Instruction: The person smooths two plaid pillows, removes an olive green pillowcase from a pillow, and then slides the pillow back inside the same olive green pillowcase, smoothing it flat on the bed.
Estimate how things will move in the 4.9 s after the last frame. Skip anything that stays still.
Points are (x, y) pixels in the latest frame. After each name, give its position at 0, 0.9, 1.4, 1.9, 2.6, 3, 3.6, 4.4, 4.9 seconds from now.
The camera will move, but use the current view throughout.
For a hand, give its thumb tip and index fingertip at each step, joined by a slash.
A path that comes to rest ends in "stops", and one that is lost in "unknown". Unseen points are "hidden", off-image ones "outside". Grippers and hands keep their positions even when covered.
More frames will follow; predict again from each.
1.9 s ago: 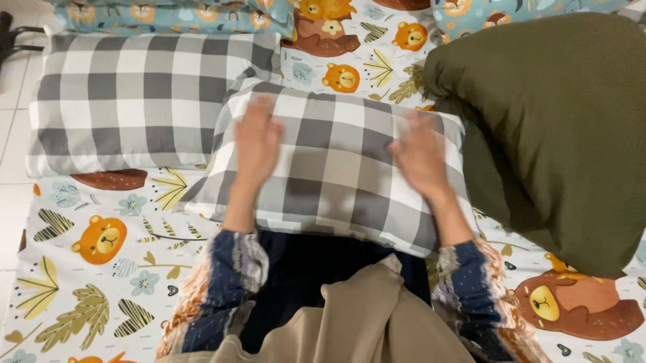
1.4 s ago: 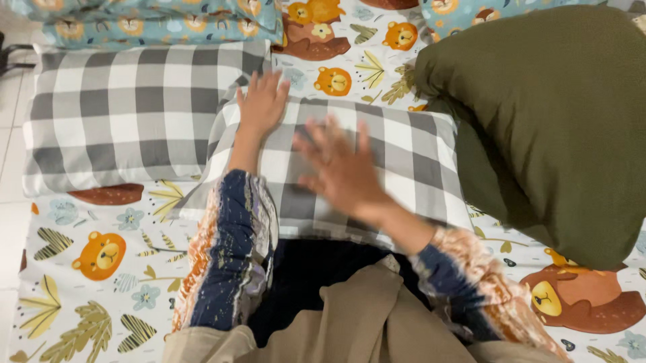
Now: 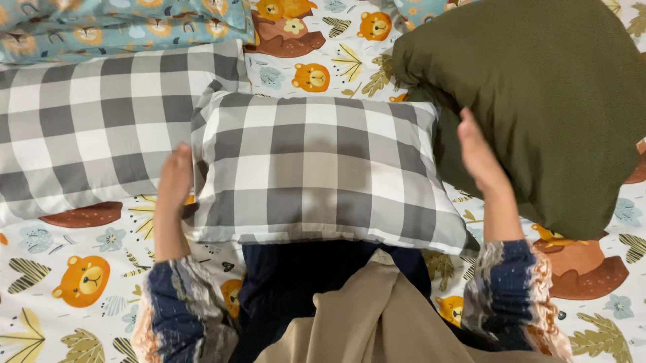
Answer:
gray plaid pillow: (321, 169) (313, 170) (316, 165) (315, 164) (318, 166) (318, 171) (315, 173) (322, 170) (336, 150)
left hand: (185, 145)/(186, 147) (290, 120)/(282, 110) (262, 146)/(250, 123) (224, 170)/(207, 146) (237, 165)/(220, 148) (204, 121)/(192, 102) (298, 137)/(283, 113) (219, 190)/(204, 177) (154, 161)/(143, 159)
right hand: (464, 123)/(465, 109) (329, 123)/(336, 109) (326, 177)/(335, 139) (404, 173)/(428, 134) (405, 167)/(416, 147) (429, 120)/(446, 91) (317, 151)/(321, 120) (402, 182)/(409, 156) (526, 144)/(542, 121)

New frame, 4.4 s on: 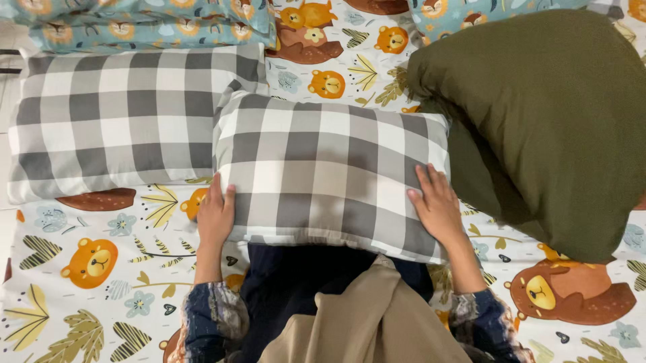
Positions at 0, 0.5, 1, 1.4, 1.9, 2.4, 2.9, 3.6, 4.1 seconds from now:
gray plaid pillow: (333, 174) (351, 155) (354, 157) (345, 164) (343, 168) (338, 167) (334, 170) (336, 157) (332, 142)
left hand: (231, 187)/(217, 173) (174, 153)/(163, 151) (217, 132)/(225, 134) (183, 137)/(191, 136) (324, 133)/(311, 112) (321, 136)/(307, 111) (310, 100)/(293, 72) (305, 106)/(293, 86) (302, 114)/(291, 94)
right hand: (411, 192)/(419, 167) (538, 163)/(555, 141) (497, 123)/(490, 114) (342, 140)/(337, 110) (427, 74)/(440, 30) (420, 72)/(430, 34) (341, 160)/(340, 132) (406, 98)/(412, 70) (376, 112)/(382, 85)

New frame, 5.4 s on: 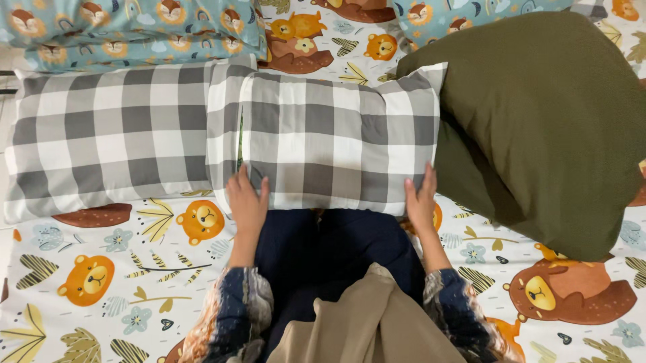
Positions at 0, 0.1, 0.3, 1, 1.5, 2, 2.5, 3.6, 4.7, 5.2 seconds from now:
gray plaid pillow: (325, 139) (325, 138) (322, 131) (341, 152) (335, 165) (335, 164) (331, 169) stops
left hand: (266, 178)/(245, 167) (255, 184)/(245, 187) (254, 153)/(251, 161) (329, 144)/(313, 109) (319, 145)/(305, 118) (290, 153)/(276, 130) (289, 159)/(275, 134) (270, 165)/(254, 142) stops
right hand: (407, 181)/(422, 169) (418, 187)/(426, 187) (433, 165)/(443, 157) (467, 96)/(493, 60) (359, 131)/(370, 104) (321, 145)/(328, 116) (364, 130)/(376, 103) (299, 150)/(301, 124) (359, 118)/(366, 100) (321, 187)/(317, 159)

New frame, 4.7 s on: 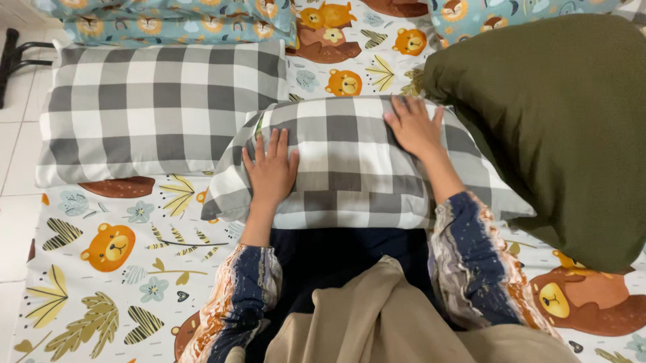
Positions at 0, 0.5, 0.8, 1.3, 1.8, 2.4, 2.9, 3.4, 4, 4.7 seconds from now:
gray plaid pillow: (353, 164) (355, 159) (358, 159) (353, 161) (352, 167) (348, 183) (345, 176) (344, 161) (344, 160) (341, 155)
left hand: (295, 152)/(282, 129) (293, 148)/(281, 125) (321, 202)/(315, 169) (243, 189)/(214, 178) (126, 57)/(65, 32) (237, 124)/(223, 112) (291, 59)/(275, 25) (307, 98)/(298, 76) (200, 145)/(181, 130) (232, 133)/(224, 123)
right hand: (388, 108)/(397, 90) (345, 173)/(344, 145) (426, 149)/(440, 117) (465, 196)/(480, 177) outside/(623, 85) (517, 16)/outside (370, 93)/(371, 71) (417, 105)/(426, 76) (513, 157)/(517, 150) (459, 139)/(461, 127)

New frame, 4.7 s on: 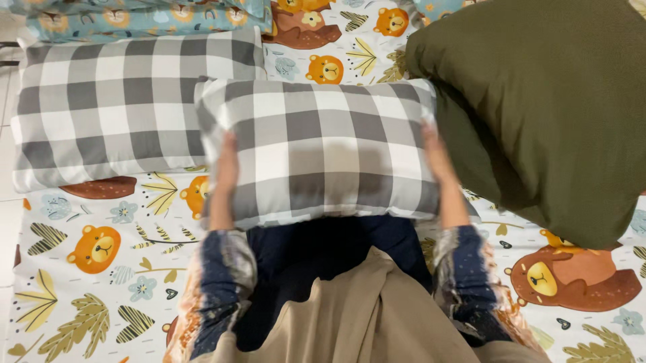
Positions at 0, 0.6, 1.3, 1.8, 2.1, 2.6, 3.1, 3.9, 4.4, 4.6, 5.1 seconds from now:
gray plaid pillow: (323, 151) (318, 155) (320, 151) (324, 145) (294, 106) (111, 73) (117, 84) (107, 77) (110, 79) (95, 71) (127, 99)
left hand: (209, 136)/(202, 126) (288, 127)/(278, 111) (224, 175)/(211, 165) (227, 177)/(222, 169) (143, 151)/(125, 128) outside (77, 59)/(46, 31) (74, 29)/(65, 21) (80, 58)/(67, 49) (111, 63)/(80, 52) (288, 138)/(279, 130)
right hand: (440, 127)/(442, 114) (362, 119)/(368, 104) (412, 129)/(421, 114) (431, 135)/(435, 142) (435, 87)/(434, 87) (250, 46)/(260, 41) (149, 57)/(142, 4) (165, 47)/(169, 24) (189, 63)/(189, 38) (210, 91)/(209, 63) (424, 124)/(441, 95)

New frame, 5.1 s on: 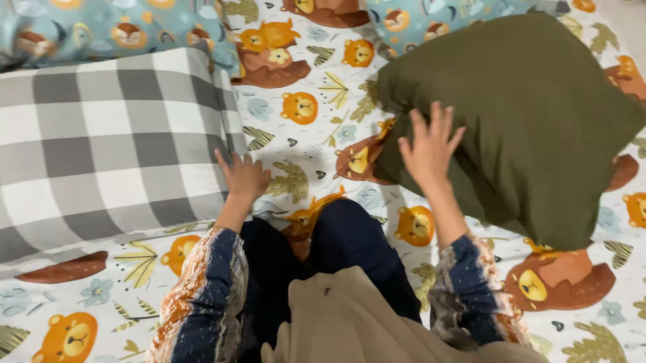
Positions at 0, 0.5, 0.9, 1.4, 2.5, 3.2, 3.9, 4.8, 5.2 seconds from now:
olive green pillow: (520, 116) (515, 109) (526, 131) (341, 177) (328, 208) (335, 208) (330, 196) (401, 210) (395, 190)
left hand: (269, 171)/(258, 163) (318, 166)/(314, 161) (314, 158)/(316, 153) (277, 149)/(295, 143) (234, 191)/(207, 162) (303, 180)/(291, 164) (265, 191)/(259, 196) (320, 201)/(311, 181) (289, 177)/(275, 159)
right hand: (402, 142)/(415, 114) (470, 138)/(475, 123) (461, 92)/(464, 88) (322, 183)/(324, 173) (399, 195)/(397, 153) (333, 149)/(335, 114) (390, 161)/(410, 159) (353, 202)/(347, 162) (377, 190)/(380, 162)

